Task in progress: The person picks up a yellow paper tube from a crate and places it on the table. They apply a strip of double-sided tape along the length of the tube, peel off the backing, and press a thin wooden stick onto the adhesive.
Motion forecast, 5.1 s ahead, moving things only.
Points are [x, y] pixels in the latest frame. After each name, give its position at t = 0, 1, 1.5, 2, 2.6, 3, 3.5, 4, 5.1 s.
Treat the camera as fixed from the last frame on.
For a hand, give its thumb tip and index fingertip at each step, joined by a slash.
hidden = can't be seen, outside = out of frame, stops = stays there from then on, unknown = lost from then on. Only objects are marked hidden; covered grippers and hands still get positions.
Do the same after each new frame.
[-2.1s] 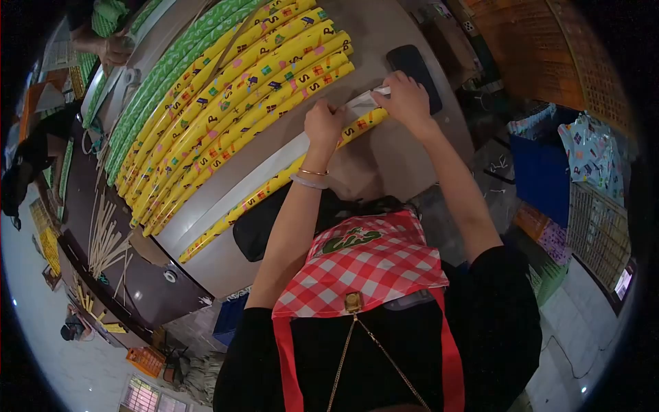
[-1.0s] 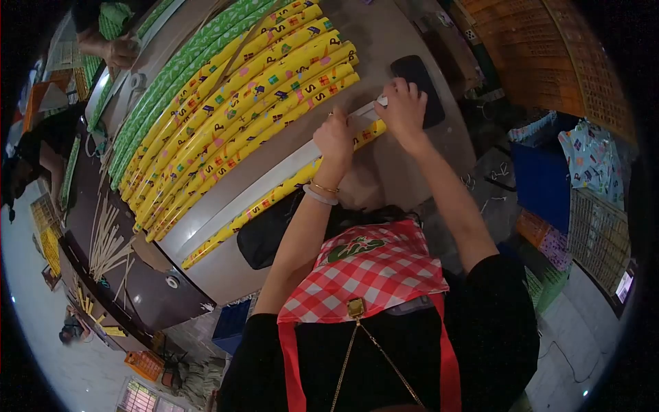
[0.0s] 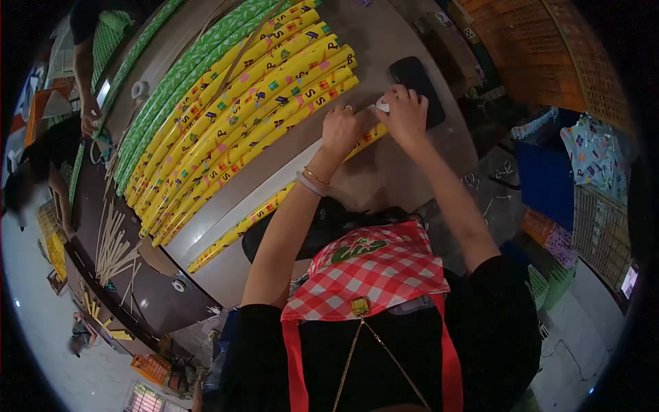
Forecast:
white double-sided tape roll: [383, 105] [387, 105] [390, 103] [397, 104] [435, 143] [411, 165] [408, 161] [405, 154] [405, 154]
yellow patterned paper tube: [278, 198] [281, 197] [280, 197] [274, 198] [272, 197] [263, 188] [263, 188] [263, 188] [280, 184]
left hand: [358, 122]/[360, 119] [373, 109]/[373, 107] [374, 109]/[374, 105] [376, 109]/[376, 106] [372, 114]/[376, 105] [371, 123]/[376, 103] [270, 259]/[256, 251] [219, 286]/[215, 281] [187, 251]/[186, 251]
right hand: [379, 111]/[387, 99] [386, 115]/[389, 103] [388, 115]/[391, 104] [393, 115]/[398, 108] [427, 152]/[431, 143] [403, 168]/[408, 155] [368, 167]/[362, 160] [272, 209]/[273, 199] [197, 242]/[199, 236]

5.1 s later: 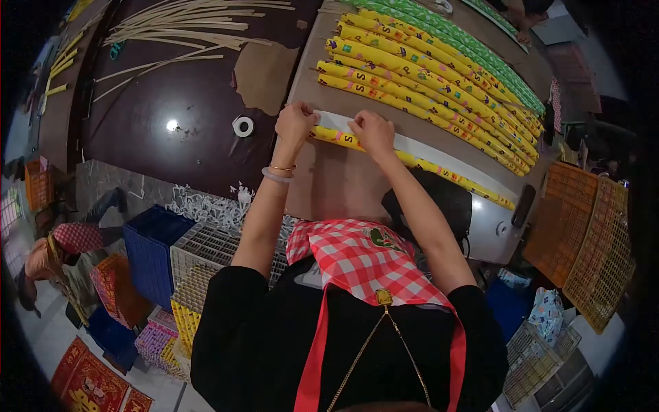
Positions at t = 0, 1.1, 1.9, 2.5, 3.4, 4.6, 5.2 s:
yellow patterned paper tube: [432, 168] [431, 167] [432, 168] [430, 168] [432, 168] [420, 160] [419, 159]
left hand: [316, 116]/[308, 113] [323, 121]/[316, 116] [324, 124]/[316, 113] [322, 123]/[314, 114] [322, 124]/[313, 115] [307, 116]/[302, 109] [269, 85]/[269, 79]
right hand: [353, 125]/[360, 124] [345, 121]/[346, 117] [331, 122]/[332, 120] [328, 122]/[331, 119] [328, 121]/[332, 120] [522, 208]/[522, 208] [469, 196]/[470, 192]

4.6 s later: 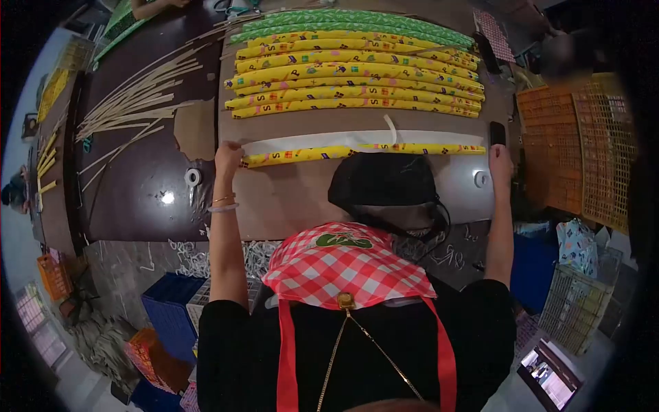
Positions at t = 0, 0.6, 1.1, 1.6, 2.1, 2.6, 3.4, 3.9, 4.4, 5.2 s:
white tape backing strip: [391, 129] [337, 132] [334, 124] [384, 129] [403, 139] [387, 134] [392, 147] [406, 148] [469, 148] [444, 189]
thin wooden stick: hidden hidden [145, 134] [145, 133] [142, 134] [135, 145] [182, 188] [234, 200] [233, 198] [231, 209]
left hand: [240, 151]/[236, 146] [198, 137]/[197, 132] [159, 120]/[158, 120] [175, 112]/[176, 109] [175, 112]/[176, 109] [171, 111]/[169, 111] [244, 158]/[246, 150] [304, 159]/[303, 150] [302, 158]/[303, 149] [318, 172]/[313, 162]
right hand: [492, 149]/[493, 149] [401, 156]/[401, 152] [400, 162]/[400, 159] [390, 156]/[391, 153] [392, 160]/[390, 159] [392, 151]/[393, 151] [398, 151]/[404, 153] [400, 149]/[397, 142] [473, 155]/[470, 151] [372, 172]/[370, 163]

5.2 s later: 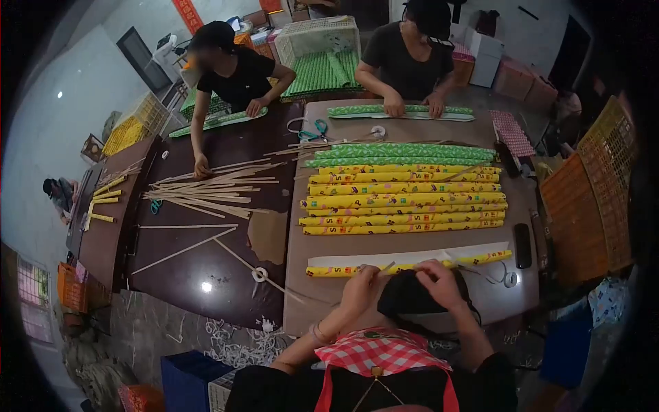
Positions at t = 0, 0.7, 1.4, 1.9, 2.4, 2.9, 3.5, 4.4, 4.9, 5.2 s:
thin wooden stick: [307, 299] [359, 292] [364, 303] [368, 311] [370, 314] [352, 331] [330, 350] [295, 330] [368, 303] [342, 313]
left hand: [381, 277]/[377, 270] [376, 309]/[377, 307] [322, 322]/[321, 317] [364, 309]/[366, 308] [364, 312]/[365, 303] [350, 318]/[347, 316] [312, 367]/[314, 363] [239, 348]/[244, 346] [283, 346]/[291, 345] [279, 335]/[286, 334]
right hand: [420, 276]/[419, 270] [510, 232]/[506, 226] [483, 247]/[474, 240] [379, 308]/[375, 304] [381, 313]/[378, 307] [360, 329]/[360, 326] [348, 341]/[348, 340] [419, 304]/[415, 289] [424, 260]/[430, 266] [421, 277]/[434, 278]

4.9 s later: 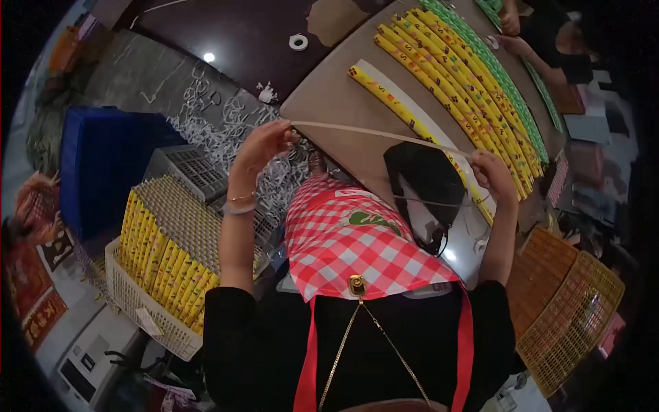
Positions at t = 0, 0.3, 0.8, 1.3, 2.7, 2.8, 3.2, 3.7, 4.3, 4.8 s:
thin wooden stick: [407, 139] [370, 129] [420, 117] [450, 150] [426, 169] [426, 166] [419, 159] [420, 157] [429, 144] [428, 129]
left hand: [282, 123]/[289, 126] [281, 110]/[287, 114] [344, 72]/[345, 77] [379, 85]/[376, 91] [335, 94]/[338, 94] [336, 94]/[339, 93] [328, 96]/[333, 96] [337, 91]/[338, 89] [346, 88]/[346, 83] [355, 71]/[348, 60]
right hand: [475, 155]/[475, 165] [463, 164]/[470, 177] [476, 161]/[480, 173] [481, 198]/[477, 203] [461, 207]/[460, 202] [464, 205]/[464, 197] [467, 203]/[465, 196] [459, 208]/[462, 197] [471, 200]/[469, 195] [466, 178]/[465, 180]

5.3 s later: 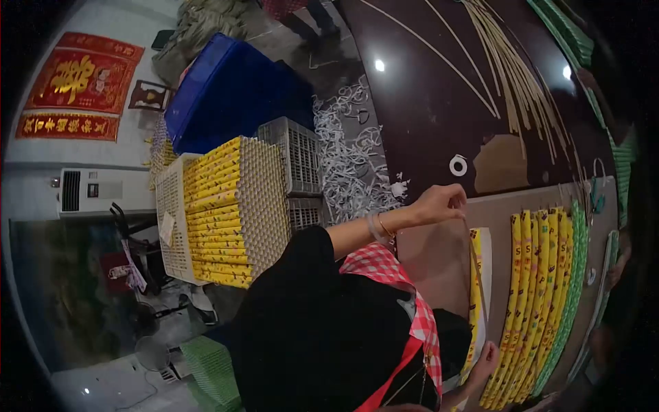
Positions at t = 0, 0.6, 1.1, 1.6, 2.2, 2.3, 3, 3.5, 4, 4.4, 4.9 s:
thin wooden stick: [481, 290] [428, 254] [356, 208] [389, 222] [437, 264] [440, 268] [485, 306] [483, 305] stops
left hand: [462, 218]/[461, 202] [370, 169]/[360, 132] [295, 145]/[270, 118] [329, 150]/[320, 117] [402, 175]/[415, 147] [409, 180]/[423, 157] [485, 236]/[490, 221] [483, 234]/[485, 219] stops
right hand: [489, 325]/[485, 327] [458, 309]/[456, 311] [385, 244]/[382, 248] [420, 263]/[416, 267] [457, 315]/[452, 319] [460, 321]/[455, 324] [476, 357]/[471, 356] [477, 350]/[473, 350] stops

